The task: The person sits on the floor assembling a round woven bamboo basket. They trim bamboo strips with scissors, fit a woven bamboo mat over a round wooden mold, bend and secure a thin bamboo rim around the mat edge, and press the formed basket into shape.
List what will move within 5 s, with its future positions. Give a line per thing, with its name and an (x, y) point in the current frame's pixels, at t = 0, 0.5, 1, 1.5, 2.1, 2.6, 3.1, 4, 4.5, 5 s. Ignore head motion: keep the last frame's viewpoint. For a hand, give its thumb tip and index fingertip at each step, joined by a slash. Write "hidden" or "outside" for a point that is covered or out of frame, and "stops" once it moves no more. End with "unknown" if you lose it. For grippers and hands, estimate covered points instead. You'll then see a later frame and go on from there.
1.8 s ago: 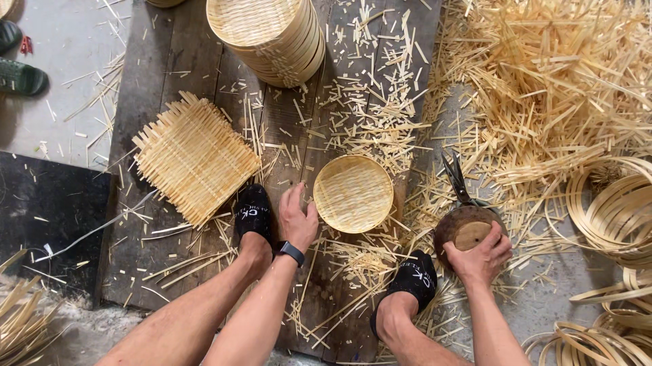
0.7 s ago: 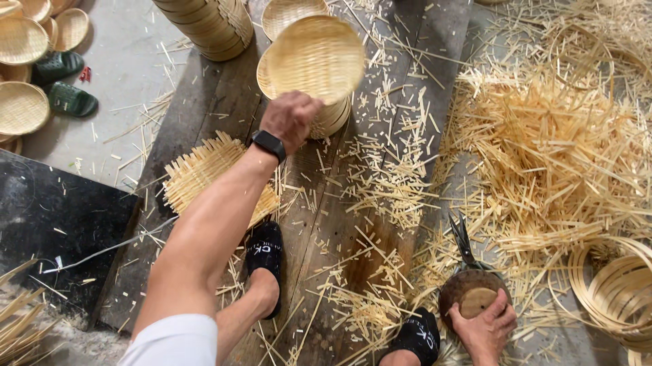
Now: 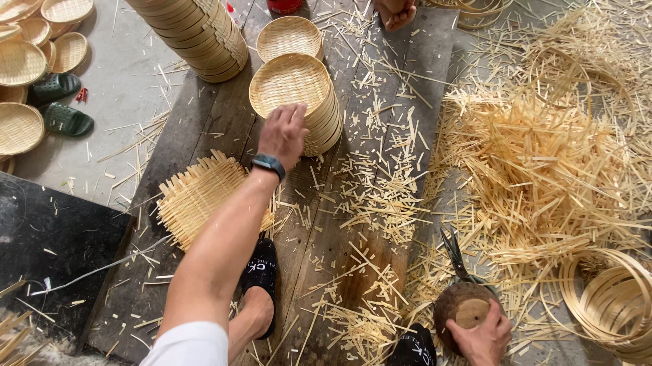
dark round wooden mold: (468, 315) (371, 280) (362, 274) (362, 274) (362, 274) (362, 274) (362, 274) (362, 274) (362, 274) hidden
square woven bamboo mat: (204, 195) (204, 195) (215, 206) (214, 211) (218, 213) (217, 213) (224, 210) (215, 211) (308, 238) (359, 268)
left hand: (305, 126)/(305, 106) (344, 242)/(345, 238) (235, 231)/(225, 216) (228, 242)/(226, 228) (243, 235)/(237, 222) (239, 220)/(237, 216) (250, 259)/(233, 218) (186, 227)/(187, 223) (266, 229)/(263, 224) (323, 259)/(319, 254)
right hand: (450, 323)/(495, 301) (400, 285)/(391, 280) (395, 317)/(395, 312) (391, 314)/(392, 310) (391, 313)/(390, 309) (392, 314)/(392, 310) (394, 315)/(394, 310) (395, 310)/(395, 305) (420, 293)/(411, 283) (394, 281)/(401, 274)

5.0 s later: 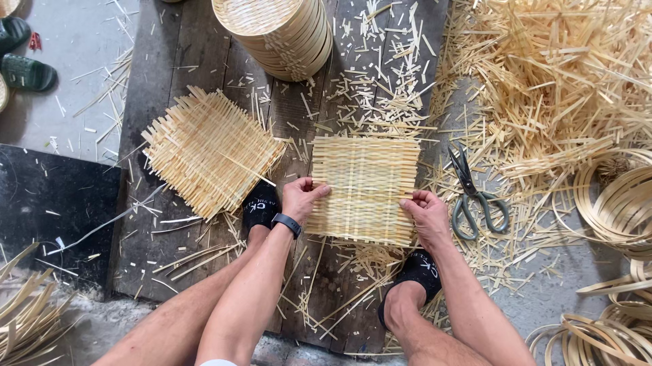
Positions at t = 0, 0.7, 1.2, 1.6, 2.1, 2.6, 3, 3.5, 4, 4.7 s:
square woven bamboo mat: (363, 190) (378, 216) (370, 209) stops
bunch of bamboo rim hoops: (616, 198) (616, 198) outside (625, 273) (615, 312) outside stops
thin bamboo rim hoop: hidden hidden hidden hidden hidden (624, 285) outside (642, 298) outside (381, 200)
left hand: (327, 189)/(322, 184) (313, 200)/(299, 185) (282, 184)/(253, 173) (277, 184)/(255, 173) (273, 180)/(256, 170) (265, 169)/(248, 160) (278, 163)/(261, 149) (281, 158)/(268, 145) (474, 246)/(471, 220) (323, 160)/(338, 168)
right hand: (402, 202)/(408, 195) (447, 214)/(456, 210) (630, 206)/outside (546, 286)/(571, 278) (531, 309)/(564, 305) (587, 311)/(597, 311) outside outside/(651, 333) (631, 318)/(628, 315) (636, 288)/(651, 267)

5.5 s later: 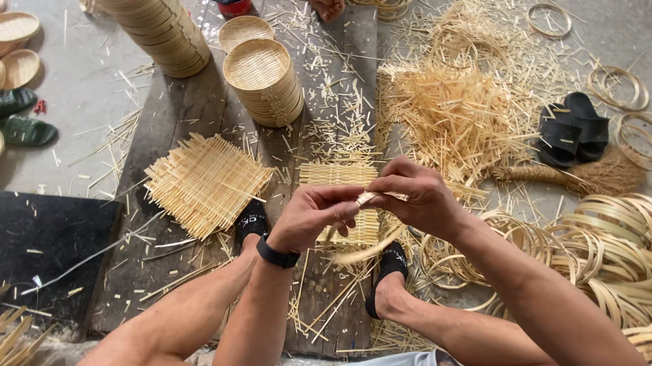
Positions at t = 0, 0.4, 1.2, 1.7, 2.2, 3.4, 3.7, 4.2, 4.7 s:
thin bamboo rim hoop: (365, 229) (356, 217) (377, 245) (354, 203) (355, 221) (336, 215) stops
left hand: (346, 206)/(360, 192) (346, 211)/(357, 198) (348, 165)/(347, 201) (316, 161)/(322, 178) (322, 173)/(313, 187) (305, 208)/(302, 203) (307, 210)/(303, 205) (309, 212)/(305, 209) (316, 203)/(311, 196)
right hand: (371, 202)/(369, 188) (373, 203)/(375, 187) (350, 197)/(352, 189) (400, 163)/(388, 181) (387, 170)/(401, 195) (366, 207)/(368, 202) (366, 209)/(369, 203) (369, 209)/(372, 203) (326, 242)/(331, 206)

